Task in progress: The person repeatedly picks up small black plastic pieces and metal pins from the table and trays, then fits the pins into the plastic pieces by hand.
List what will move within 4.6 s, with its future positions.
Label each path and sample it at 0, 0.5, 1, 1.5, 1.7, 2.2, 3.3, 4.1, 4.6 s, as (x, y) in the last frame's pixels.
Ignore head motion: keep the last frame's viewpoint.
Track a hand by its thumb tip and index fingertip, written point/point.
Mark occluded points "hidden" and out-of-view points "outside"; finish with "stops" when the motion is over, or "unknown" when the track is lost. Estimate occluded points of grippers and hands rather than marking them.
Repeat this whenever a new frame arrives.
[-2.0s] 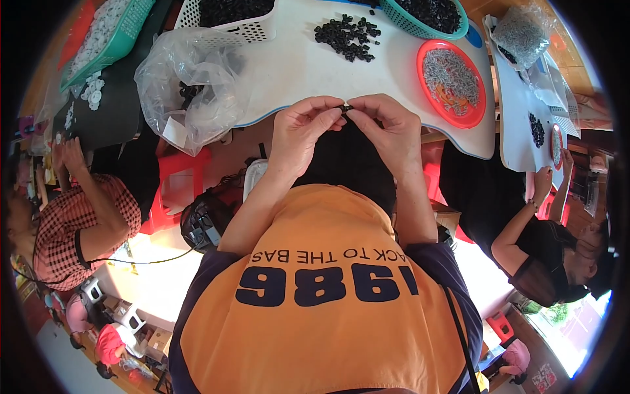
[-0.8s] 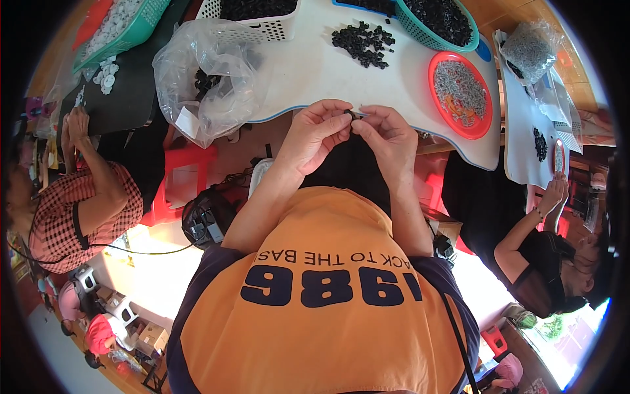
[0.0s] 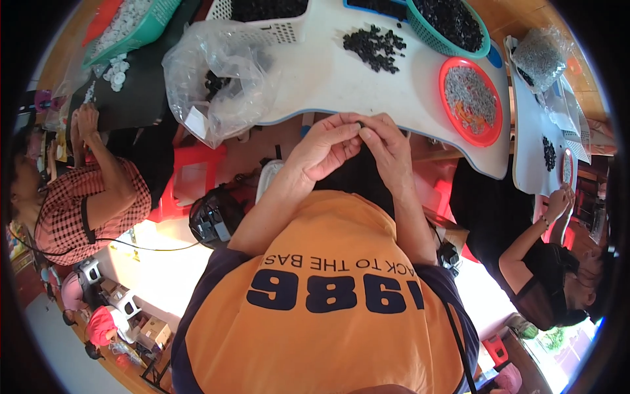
small black plastic piece: hidden hidden hidden (515, 93) (519, 112) (496, 132) (485, 168) (428, 88) (359, 66)
left hand: (349, 134)/(357, 127) outside (479, 80)/(477, 78) (510, 102)/(510, 96) (514, 117)/(512, 113) (487, 139)/(489, 135) (472, 175)/(476, 167) (415, 96)/(419, 92) (344, 78)/(348, 75)
right hand: (358, 142)/(353, 126) (456, 160)/(448, 141) (512, 163)/(509, 152) (534, 153)/(534, 150) (528, 143)/(528, 140) (512, 137)/(512, 132) (490, 178)/(496, 159) (433, 100)/(432, 88) (409, 50)/(409, 47)

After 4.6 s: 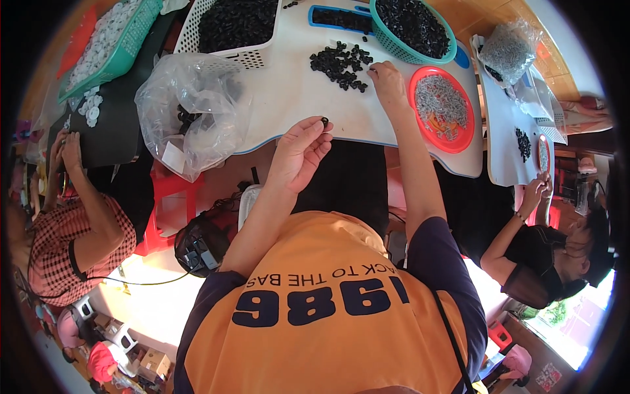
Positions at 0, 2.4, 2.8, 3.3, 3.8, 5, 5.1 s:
small black plastic piece: (325, 121) (350, 173) (355, 137) (358, 131) (378, 144) hidden hidden
left hand: (311, 136)/(314, 130) (338, 183)/(342, 177) (344, 144)/(344, 138) (346, 138)/(350, 133) (369, 152)/(371, 147) (442, 126)/(444, 121) (454, 129)/(454, 129)
right hand: (374, 84)/(374, 80) (363, 186)/(360, 178) (358, 146)/(356, 141) (358, 143)/(359, 138) (375, 159)/(372, 148) (478, 200)/(475, 188) (489, 202)/(486, 192)

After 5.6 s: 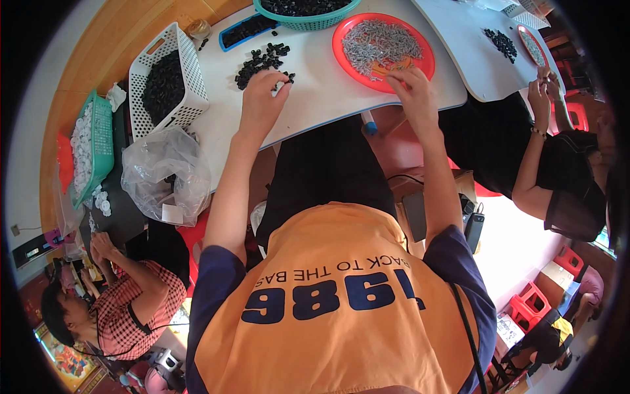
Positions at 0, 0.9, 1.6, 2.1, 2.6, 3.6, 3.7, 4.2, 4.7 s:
small black plastic piece: (290, 81) (243, 158) (242, 176) (250, 187) (271, 191) (245, 176) (241, 175) (193, 184) (177, 178)
small metal pin: hidden hidden (319, 98) (265, 176) (274, 190) (243, 178) hidden hidden hidden
left hand: (286, 97)/(284, 91) (237, 173)/(238, 159) (238, 192)/(240, 176) (254, 203)/(250, 188) (270, 207)/(266, 193) (245, 191)/(241, 179) (241, 192)/(236, 181) (195, 201)/(192, 187) (178, 194)/(176, 183)
right hand: (389, 90)/(387, 85) (337, 83)/(336, 81) (328, 105)/(323, 99) (269, 187)/(265, 165) (278, 201)/(271, 178) (247, 192)/(245, 185) (250, 189)/(246, 182) (232, 118)/(229, 112) (217, 126)/(215, 124)

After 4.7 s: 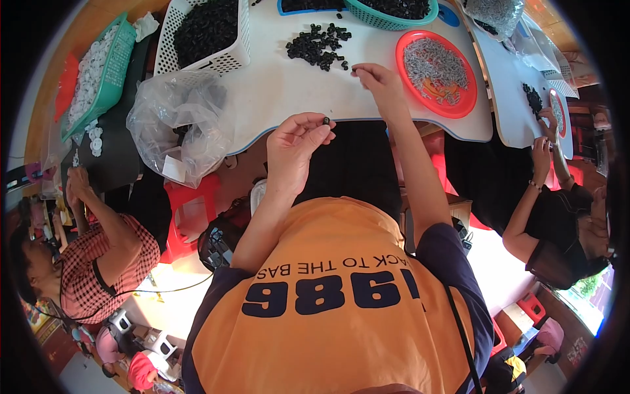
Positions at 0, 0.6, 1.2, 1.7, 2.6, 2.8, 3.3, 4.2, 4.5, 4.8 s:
small black plastic piece: (326, 121) (335, 150) (306, 153) (299, 152) (305, 181) (309, 183) (312, 177) (311, 188) (311, 180) (309, 186)
small black plastic insert: (353, 73) (343, 150) hidden hidden hidden hidden hidden hidden hidden hidden
left hand: (320, 142)/(319, 126) (326, 169)/(325, 152) (291, 169)/(294, 156) (287, 166)/(288, 155) (295, 188)/(301, 176) (297, 189)/(305, 178) (302, 186)/(309, 178) (302, 198)/(310, 189) (298, 189)/(303, 180) (297, 195)/(300, 186)
right hand: (356, 84)/(351, 81) (345, 162)/(335, 152) (312, 171)/(309, 155) (303, 168)/(303, 158) (298, 204)/(295, 184) (301, 203)/(298, 185) (307, 195)/(306, 178) (311, 202)/(305, 190) (311, 194)/(306, 182) (309, 198)/(304, 187)

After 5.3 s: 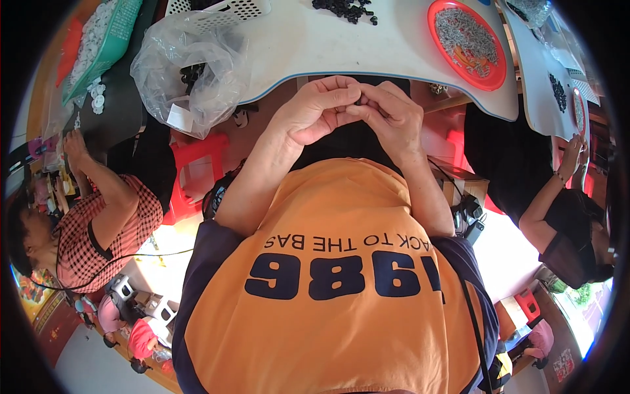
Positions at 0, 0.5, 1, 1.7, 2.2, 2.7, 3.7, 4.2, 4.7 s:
small black plastic piece: hidden hidden hidden hidden (480, 52) (476, 38) (351, 73) (369, 54) outside
left hand: (344, 100)/(354, 100) outside outside (485, 24)/(490, 25) (476, 60)/(473, 54) (471, 51)/(467, 40) (341, 98)/(346, 80) (357, 74)/(364, 61) (295, 19)/(300, 8)
right hand: (349, 118)/(349, 96) (391, 99)/(399, 42) (500, 114)/(498, 95) (546, 108)/(543, 98) (533, 60)/(531, 56) (538, 49)/(536, 46) (363, 87)/(355, 55) (368, 46)/(354, 37) outside

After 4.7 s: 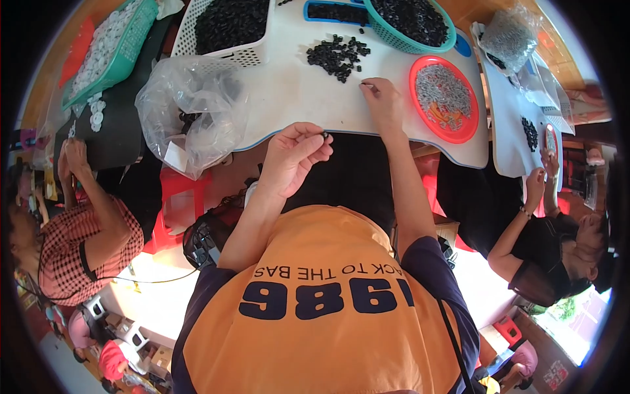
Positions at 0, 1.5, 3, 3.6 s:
small black plastic piece: (325, 135) (297, 149) (332, 180) (327, 180)
left hand: (310, 151)/(314, 140) (285, 157)/(288, 150) (318, 191)/(325, 188) (312, 191)/(318, 188)
right hand: (360, 97)/(363, 93) (300, 167)/(302, 158) (325, 195)/(327, 179) (316, 198)/(319, 180)

